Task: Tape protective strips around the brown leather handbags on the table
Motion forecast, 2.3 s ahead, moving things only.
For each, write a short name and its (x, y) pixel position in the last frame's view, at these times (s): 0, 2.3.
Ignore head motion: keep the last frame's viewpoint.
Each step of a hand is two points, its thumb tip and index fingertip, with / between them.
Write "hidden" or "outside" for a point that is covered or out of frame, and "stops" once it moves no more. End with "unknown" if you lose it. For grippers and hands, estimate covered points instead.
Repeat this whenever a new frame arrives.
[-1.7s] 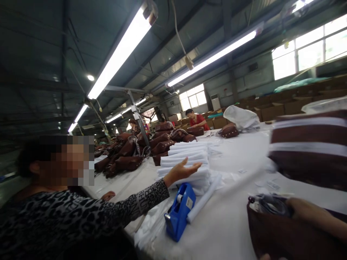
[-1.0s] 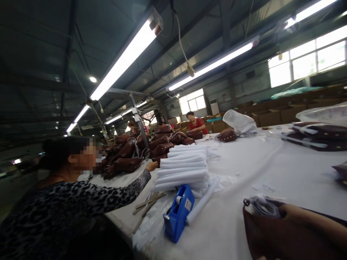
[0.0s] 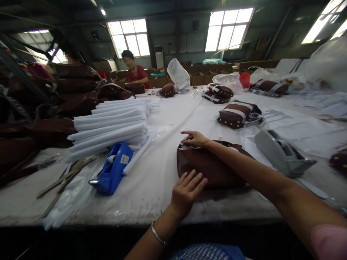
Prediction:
brown leather handbag: (211, 166) (227, 168)
white protective strip: (190, 146) (206, 176)
right hand: (183, 143)/(180, 133) (188, 154)/(186, 150)

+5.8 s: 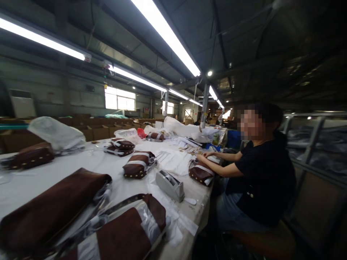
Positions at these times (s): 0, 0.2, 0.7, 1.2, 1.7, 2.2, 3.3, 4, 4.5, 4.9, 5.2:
brown leather handbag: hidden hidden hidden (122, 253) (126, 242) (125, 244) (123, 247) (124, 248) (121, 245) (118, 249) (119, 251)

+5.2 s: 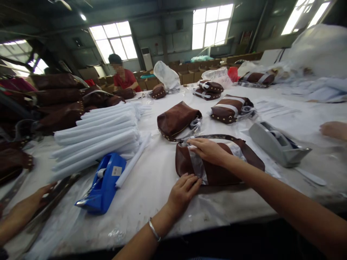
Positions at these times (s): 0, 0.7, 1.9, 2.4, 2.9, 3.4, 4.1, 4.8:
white protective strip: (197, 165) (200, 165) (201, 172) (200, 172) (200, 168) (199, 167) (199, 165) (201, 164)
left hand: (195, 187)/(202, 181) (195, 187)/(201, 180) (194, 188)/(203, 181) (196, 191)/(201, 186) (196, 191)/(203, 186) (196, 190)/(202, 186) (193, 189)/(205, 184) (192, 186)/(204, 174)
right hand: (191, 151)/(187, 145) (195, 152)/(193, 146) (224, 238)/(211, 234) (224, 208)/(214, 206) (214, 186)/(205, 184) (210, 179)/(204, 178) (199, 163)/(203, 161) (302, 139)/(302, 143)

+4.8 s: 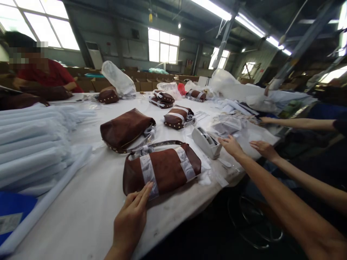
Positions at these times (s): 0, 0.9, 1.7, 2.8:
right hand: (217, 138)/(217, 140) (225, 151)/(223, 153) (217, 183)/(209, 181) (147, 138)/(152, 140)

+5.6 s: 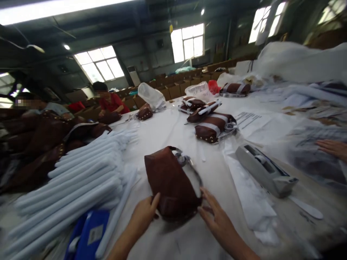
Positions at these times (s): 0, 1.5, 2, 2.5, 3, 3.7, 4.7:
brown leather handbag: (171, 184) (181, 196) (181, 195) (183, 197) (180, 195) (171, 175) (172, 216)
left hand: (155, 203)/(160, 206) (164, 233)/(175, 220) (164, 227)/(181, 216) (168, 227)/(182, 220) (169, 225)/(182, 215) (167, 206)/(165, 193) (143, 250)/(150, 239)
right hand: (201, 209)/(200, 190) (197, 228)/(181, 226) (200, 222)/(181, 220) (196, 226)/(183, 230) (197, 216)/(186, 215) (204, 228)/(204, 202) (193, 246)/(176, 247)

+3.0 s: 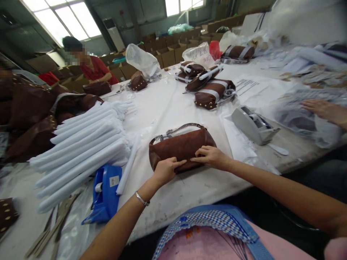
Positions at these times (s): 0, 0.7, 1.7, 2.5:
brown leather handbag: (182, 150) (178, 131) (174, 165) (173, 162)
left hand: (175, 167)/(185, 160) (177, 148)/(173, 141) (157, 181)/(162, 175) (151, 179)/(155, 174)
right hand: (198, 159)/(190, 159) (205, 162)/(204, 149) (196, 174)/(184, 175) (202, 170)/(189, 170)

